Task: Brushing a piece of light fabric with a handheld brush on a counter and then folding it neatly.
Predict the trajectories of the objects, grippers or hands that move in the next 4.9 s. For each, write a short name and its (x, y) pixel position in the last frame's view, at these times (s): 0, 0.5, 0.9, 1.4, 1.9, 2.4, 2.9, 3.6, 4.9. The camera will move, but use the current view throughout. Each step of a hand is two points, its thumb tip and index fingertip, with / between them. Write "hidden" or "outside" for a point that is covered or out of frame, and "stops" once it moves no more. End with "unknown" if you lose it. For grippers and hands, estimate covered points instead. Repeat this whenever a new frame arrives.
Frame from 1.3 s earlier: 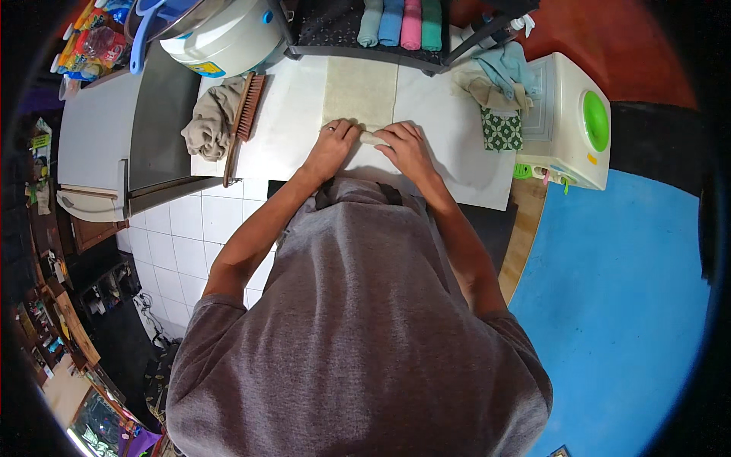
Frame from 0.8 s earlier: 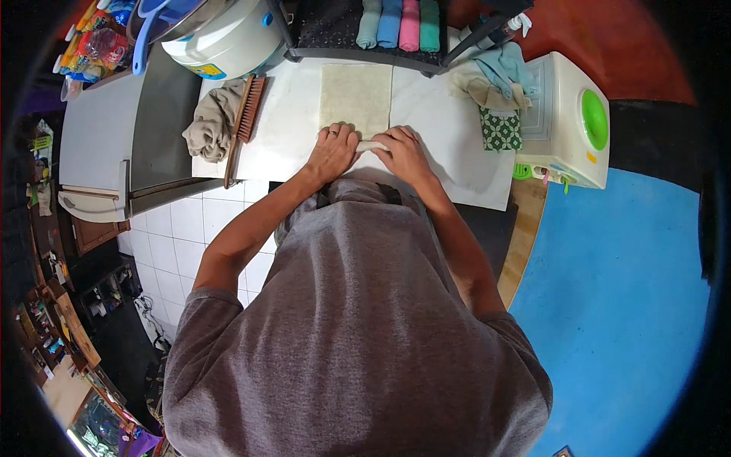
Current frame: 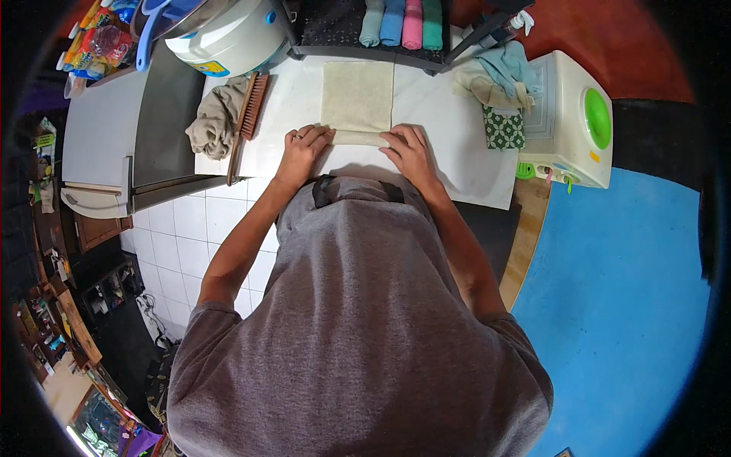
cream cloth: (358, 105) (359, 99) (359, 98) (359, 95) (359, 104) (359, 103) (362, 110) (372, 107) (384, 127)
left hand: (325, 149)/(333, 134) (326, 124)/(326, 114) (337, 129)/(342, 115) (354, 127)/(360, 112) (360, 137)/(369, 121) (359, 133)/(368, 115) (359, 129)/(362, 118) (367, 109)/(368, 100) (388, 132)/(369, 108)
right hand: (385, 148)/(385, 136) (389, 128)/(392, 125) (379, 135)/(376, 124) (381, 126)/(379, 114) (382, 126)/(388, 120) (379, 133)/(379, 124) (380, 125)/(381, 123) (377, 128)/(376, 117) (380, 106)/(376, 105)

